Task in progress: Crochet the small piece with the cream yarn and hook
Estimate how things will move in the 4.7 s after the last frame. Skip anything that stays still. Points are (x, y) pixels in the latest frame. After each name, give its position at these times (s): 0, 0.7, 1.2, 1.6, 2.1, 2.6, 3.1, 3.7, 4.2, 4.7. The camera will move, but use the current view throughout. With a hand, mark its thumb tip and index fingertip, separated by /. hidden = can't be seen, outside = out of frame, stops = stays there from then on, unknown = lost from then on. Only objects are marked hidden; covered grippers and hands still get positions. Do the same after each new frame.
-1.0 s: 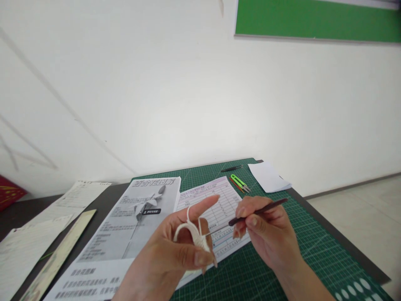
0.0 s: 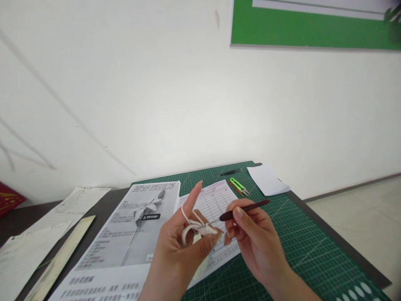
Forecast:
dark-handled crochet hook: (237, 212) (231, 213) (234, 212) (233, 211) (238, 209) (242, 211) (237, 218) (231, 223) (239, 222) (234, 220)
small cream crocheted strip: (198, 230) (206, 226) (210, 221) (212, 222) (214, 225) (216, 229) (216, 230) stops
left hand: (218, 225)/(199, 186) (216, 218)/(206, 190) (212, 213)/(205, 193) (212, 215)/(203, 195) (213, 214)/(203, 191) (205, 229)/(210, 197) (216, 226)/(208, 188) (221, 235)/(206, 182) (219, 230)/(198, 177) (218, 228)/(200, 181)
right hand: (234, 209)/(231, 210) (228, 212)/(226, 209) (219, 221)/(223, 211) (218, 217)/(219, 211) (227, 213)/(231, 209) (232, 217)/(234, 212) (222, 227)/(227, 220) (223, 231)/(227, 221) (227, 230)/(232, 222) (229, 225)/(232, 220)

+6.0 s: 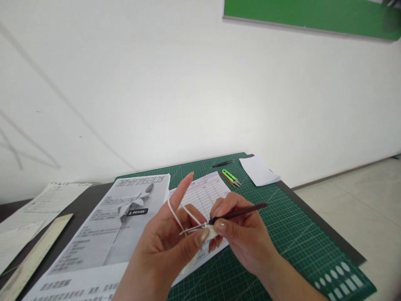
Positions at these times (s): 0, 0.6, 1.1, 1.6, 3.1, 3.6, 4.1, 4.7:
dark-handled crochet hook: (224, 218) (225, 217) (224, 217) (225, 215) (230, 209) (232, 205) (220, 207) (220, 216)
small cream crocheted strip: (208, 232) (209, 232) (208, 230) (210, 230) (210, 223) (210, 233) (198, 246) (196, 250)
left hand: (206, 224)/(190, 178) (208, 227)/(187, 179) (212, 229)/(194, 181) (214, 229)/(192, 180) (161, 197)/(173, 185) (134, 190)/(140, 185) (163, 193)/(170, 202) (152, 191)/(139, 267)
right hand: (218, 225)/(224, 218) (220, 225)/(226, 217) (219, 224)/(223, 214) (222, 220)/(226, 212) (223, 216)/(228, 209) (227, 215)/(227, 208) (212, 222)/(213, 215) (212, 234)/(215, 221)

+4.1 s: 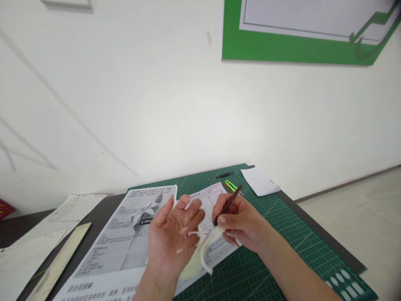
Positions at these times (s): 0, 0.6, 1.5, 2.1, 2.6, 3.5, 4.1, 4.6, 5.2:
dark-handled crochet hook: (224, 211) (225, 218) (229, 215) (228, 216) (230, 214) (232, 217) (233, 217) stops
small cream crocheted strip: (208, 242) (206, 244) (216, 229) (214, 227) (213, 223) (220, 227) stops
left hand: (180, 199)/(186, 207) (171, 198)/(164, 257) (215, 225)/(214, 197) (217, 224)/(209, 195) (217, 223)/(208, 192) (222, 228)/(211, 193) (217, 224)/(210, 193) (216, 228)/(209, 192) (218, 232)/(210, 193)
right hand: (218, 222)/(219, 218) (219, 231)/(221, 223) (222, 222)/(226, 216) (223, 220)/(224, 215) (227, 220)/(228, 214) (226, 224)/(229, 217) (226, 226)/(230, 218) stops

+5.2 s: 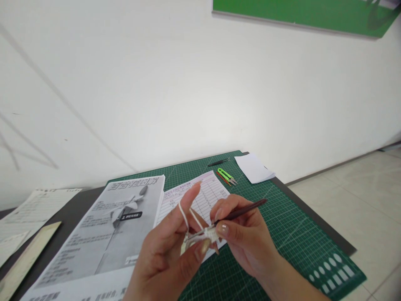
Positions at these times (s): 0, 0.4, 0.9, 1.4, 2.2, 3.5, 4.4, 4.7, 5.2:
dark-handled crochet hook: (227, 219) (228, 220) (228, 220) (227, 221) (227, 217) (237, 202) (239, 227) (232, 224) (229, 230)
small cream crocheted strip: (207, 235) (207, 236) (208, 237) (208, 237) (200, 231) (188, 227) (192, 219) (193, 219) (194, 221)
left hand: (205, 239)/(194, 188) (206, 238)/(194, 187) (201, 233)/(192, 187) (200, 232)/(192, 186) (209, 226)/(193, 186) (199, 220)/(184, 185) (200, 211)/(180, 180) (205, 213)/(181, 180) (190, 208)/(178, 185)
right hand: (217, 233)/(225, 219) (218, 235)/(225, 221) (216, 234)/(223, 222) (216, 232)/(223, 221) (214, 229)/(222, 219) (230, 198)/(226, 202) (215, 214)/(204, 205) (207, 217)/(197, 218) (206, 224)/(195, 221)

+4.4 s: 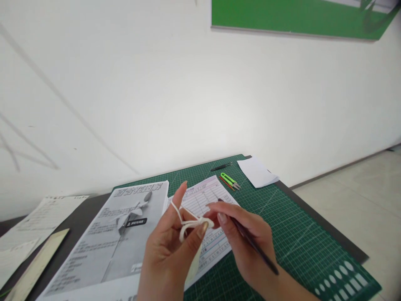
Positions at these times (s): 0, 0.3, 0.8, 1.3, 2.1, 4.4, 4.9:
dark-handled crochet hook: (242, 232) (236, 229) (233, 235) (234, 230) (237, 230) (244, 229) (245, 222)
small cream crocheted strip: (195, 224) (197, 225) (198, 227) (198, 227) (198, 235) (202, 239) (202, 230)
left hand: (203, 217)/(183, 186) (208, 218)/(185, 185) (194, 213)/(181, 190) (191, 209)/(182, 190) (153, 196)/(169, 191) (111, 194)/(110, 199) (132, 206)/(131, 206)
right hand: (218, 219)/(207, 210) (210, 222)/(201, 224) (209, 229)/(199, 227) (206, 226)/(204, 231) (213, 233)/(214, 237) (213, 232)/(216, 235) (215, 224)/(218, 229)

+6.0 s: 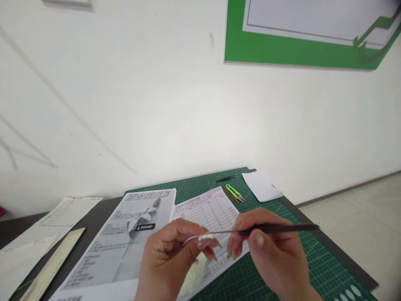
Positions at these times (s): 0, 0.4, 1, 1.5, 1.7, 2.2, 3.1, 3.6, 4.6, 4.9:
dark-handled crochet hook: (263, 229) (279, 249) (285, 255) (280, 250) (281, 250) (274, 242) (232, 224) (229, 222) (232, 227) (232, 228)
small cream crocheted strip: (203, 239) (205, 238) (207, 240) (206, 242) (205, 243) (203, 244) (209, 232) (210, 233) (206, 249) (205, 250)
left hand: (211, 236)/(207, 240) (213, 240)/(206, 238) (217, 245)/(211, 239) (217, 244)/(211, 239) (210, 244)/(215, 240) (207, 243)/(220, 245) (218, 230)/(215, 247) (218, 227)/(210, 237) (193, 215)/(181, 239) (189, 208)/(175, 233)
right hand: (251, 240)/(243, 233) (259, 248)/(239, 248) (253, 252)/(236, 248) (248, 245)/(233, 247) (248, 243)/(234, 245) (246, 237)/(234, 247) (222, 229)/(219, 224) (214, 230)/(218, 221) (220, 237)/(224, 227) (220, 241)/(224, 228)

